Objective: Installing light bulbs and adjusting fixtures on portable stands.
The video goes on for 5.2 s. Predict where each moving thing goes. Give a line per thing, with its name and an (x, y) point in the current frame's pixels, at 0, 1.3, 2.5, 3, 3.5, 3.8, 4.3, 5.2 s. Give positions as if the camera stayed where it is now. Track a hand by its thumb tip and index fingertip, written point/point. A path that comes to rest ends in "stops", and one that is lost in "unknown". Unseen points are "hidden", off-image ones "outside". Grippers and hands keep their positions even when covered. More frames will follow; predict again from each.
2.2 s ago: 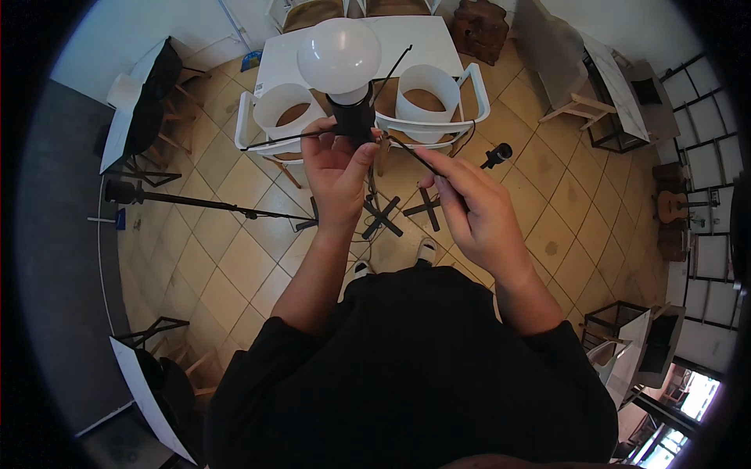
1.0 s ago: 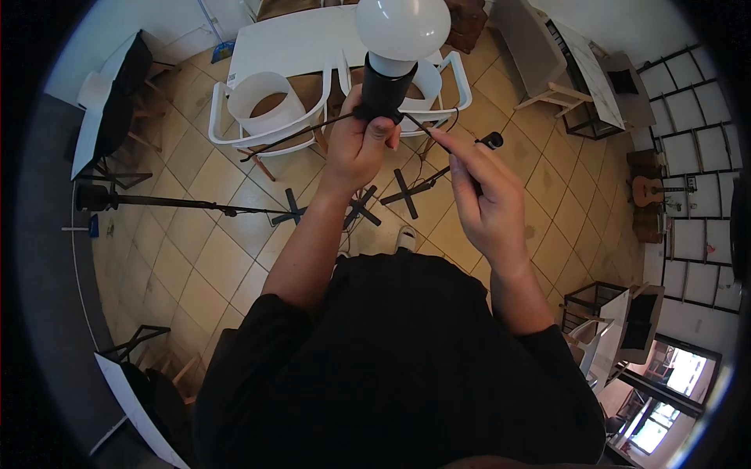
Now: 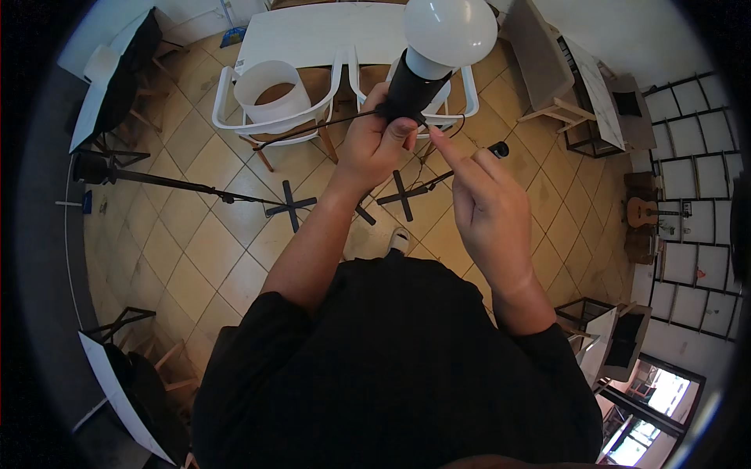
black lamp stand with white bulb: (408, 94) (407, 88) (381, 102) (372, 112) (371, 129) (353, 120) (344, 110) (211, 116)
thin black shade support rod: (427, 127) (427, 118) (436, 160) (448, 178) (434, 206) (416, 213) (392, 211) (282, 216)
left hand: (413, 117)/(411, 97) (413, 109)/(410, 90) (397, 107)/(396, 78) (395, 119)/(393, 91) (395, 136)/(384, 102) (385, 133)/(365, 91) (368, 124)/(357, 87) (233, 128)/(236, 95)
right hand: (464, 179)/(439, 132) (466, 175)/(437, 134) (465, 191)/(448, 214) (478, 211)/(466, 241) (471, 236)/(459, 268) (459, 232)/(446, 250) (472, 214)/(462, 219) (445, 205)/(441, 206)

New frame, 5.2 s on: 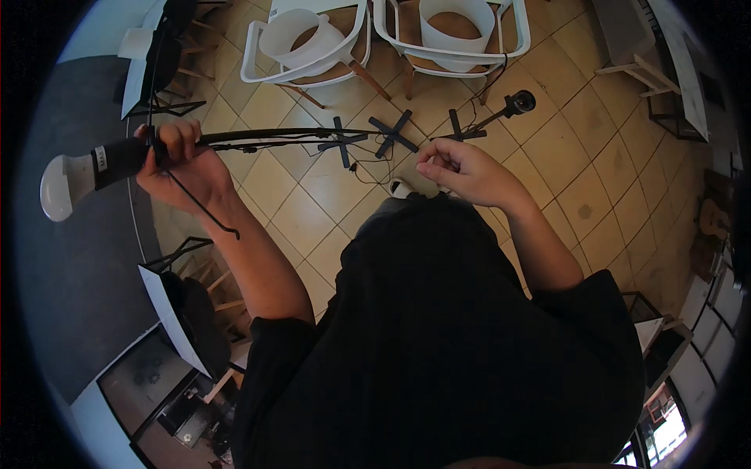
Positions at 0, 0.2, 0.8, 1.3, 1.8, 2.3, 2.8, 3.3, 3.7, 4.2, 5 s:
black lamp stand with white bulb: (129, 157) (136, 143) (139, 116) (134, 113) (124, 110) (123, 106) (125, 115) (128, 126) (131, 134) (120, 128) (193, 161)
thin black shade support rod: (202, 206) (210, 179) (198, 144) (179, 148) (148, 132) (154, 108) (156, 113) (164, 142) (164, 149) (148, 120) hidden
left hand: (147, 156)/(147, 128) (151, 141)/(153, 122) (151, 116)/(152, 100) (146, 112)/(148, 97) (130, 116)/(139, 87) (133, 110)/(145, 93) (137, 114)/(148, 103) (143, 129)/(152, 99) (142, 132)/(156, 109) (134, 117)/(148, 125) (149, 166)/(161, 177)
right hand: (423, 172)/(425, 171) (399, 186)/(401, 182) (361, 182)/(367, 173) (328, 129)/(336, 124) (318, 55)/(327, 59) (323, 44)/(326, 37) (330, 60)/(334, 57) (345, 67)/(340, 57) (361, 74)/(354, 64) (331, 18)/(330, 16) (333, 25)/(335, 24)

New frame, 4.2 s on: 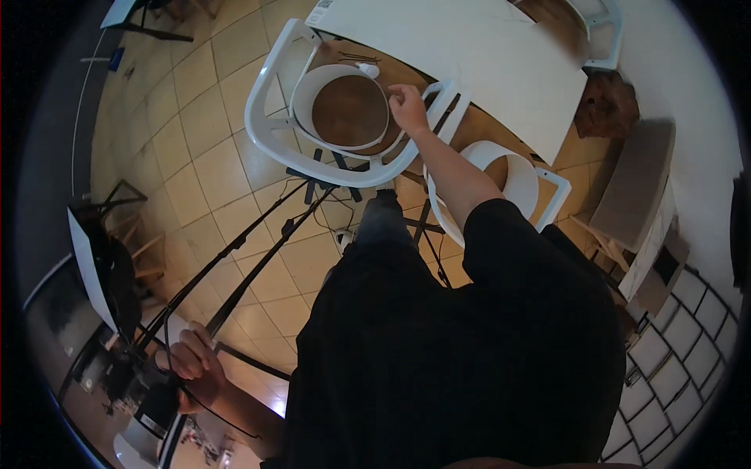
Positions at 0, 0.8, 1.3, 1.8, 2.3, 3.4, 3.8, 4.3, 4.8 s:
black lamp stand with white bulb: (161, 405) (229, 364) (245, 386) (230, 357) (142, 390) (217, 350) (236, 356) (291, 359) (291, 386)
thin black shade support rod: (223, 419) hidden hidden hidden (223, 429) (315, 337) (339, 338) (367, 359) (371, 404)
thin black shade support rods: (358, 57) (358, 57) (356, 58) (357, 41) (360, 83) (419, 413) (416, 421) (418, 416) (383, 428)
left hand: (180, 398)/(184, 374) (200, 404)/(208, 398) (206, 447)/(203, 421) (185, 421)/(189, 399) (163, 389)/(176, 357) (248, 372)/(265, 340) (266, 375)/(275, 348) (256, 396)/(273, 375) (272, 428)/(285, 415)
right hand: (393, 98)/(393, 91) (382, 73)/(383, 68) (368, 59)/(370, 60) (368, 49)/(370, 49) (353, 87)/(349, 85) (425, 357)/(425, 353) (428, 360)/(429, 353) (442, 364)/(442, 358) (410, 387)/(410, 382)

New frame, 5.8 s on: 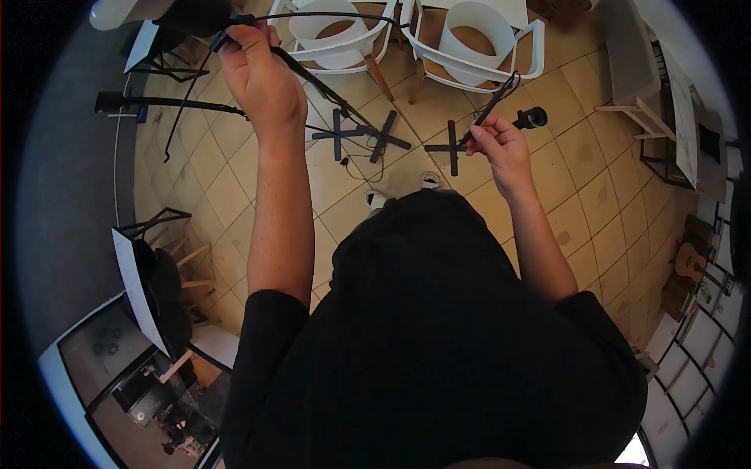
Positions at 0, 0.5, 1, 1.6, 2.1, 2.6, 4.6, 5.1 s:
black lamp stand with white bulb: (205, 16) outside outside (366, 22) outside outside stops
thin black shade support rod: (334, 14) outside hidden hidden outside outside stops
thin black shade support rods: (488, 109) (501, 109) (513, 108) (501, 101) (497, 101) (489, 104) (442, 98) (503, 96)
left hand: (238, 26)/(258, 22) outside/(317, 0) outside outside (347, 18)/(328, 8) (395, 73)/(362, 72) (407, 95)/(411, 108) (401, 109)/(417, 124)
right hand: (474, 127)/(474, 125) (489, 131)/(487, 124) (500, 131)/(499, 124) (490, 124)/(489, 118) (489, 119)/(486, 114) (482, 125)/(482, 123) (486, 103)/(479, 95) (509, 78)/(495, 74)

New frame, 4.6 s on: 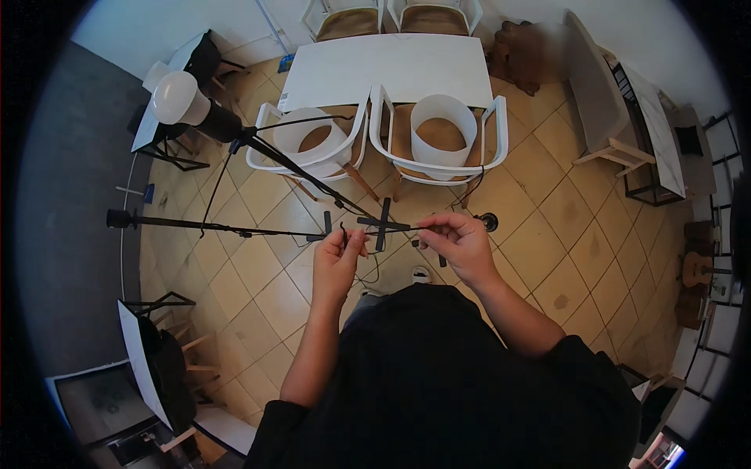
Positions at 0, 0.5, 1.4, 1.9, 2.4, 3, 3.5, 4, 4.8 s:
black lamp stand with empty socket: (121, 219) (121, 219) (121, 219) (121, 219) (128, 234) (138, 244) (138, 239) (134, 232) (130, 223)
thin black shade support rods: (387, 231) (443, 218) (287, 272) (244, 271) (175, 221) (170, 256) (168, 263) (162, 259) (150, 240)
left hand: (358, 231)/(365, 242) (355, 244)/(372, 254) (205, 261)/(214, 266) (145, 209)/(143, 205) (157, 226)/(158, 220) (170, 247)/(165, 231) (169, 241)/(167, 225) (166, 235)/(164, 219) (155, 219)/(162, 206)
right hand: (426, 231)/(420, 223) (446, 200)/(435, 197) (277, 264)/(276, 265) (234, 258)/(233, 251) (174, 220)/(166, 210) (174, 262)/(165, 248) (170, 265)/(159, 252) (162, 256)/(151, 246) (162, 257)/(152, 240)

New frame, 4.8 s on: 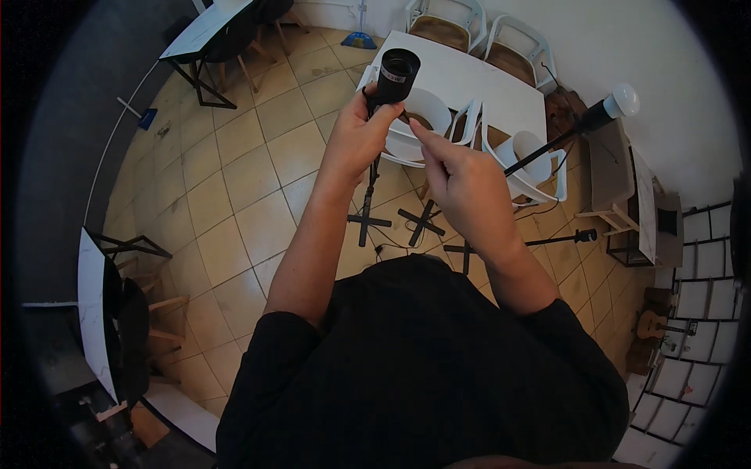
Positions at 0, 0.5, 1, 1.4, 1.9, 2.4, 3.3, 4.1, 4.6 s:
black lamp stand with empty socket: (395, 77) (394, 73) (393, 69) (389, 69) (394, 70) (411, 89) (412, 107) (394, 86) (410, 97)
thin black shade support rods: (413, 123) (405, 114) (403, 109) (401, 110) (419, 126) (445, 165) (442, 189) (432, 163) (444, 177)
left hand: (398, 104)/(398, 95) (397, 101)/(398, 91) (396, 95)/(397, 88) (396, 97)/(399, 89) (390, 103)/(394, 113) (398, 120)/(411, 125) (415, 134)/(417, 143) (408, 116)/(396, 128) (400, 124)/(404, 148)
right hand: (432, 157)/(419, 126) (429, 156)/(411, 118) (430, 145)/(409, 112) (428, 148)/(407, 115) (426, 138)/(410, 110) (437, 139)/(423, 150) (427, 151)/(421, 171) (441, 192)/(430, 206) (452, 147)/(424, 166)

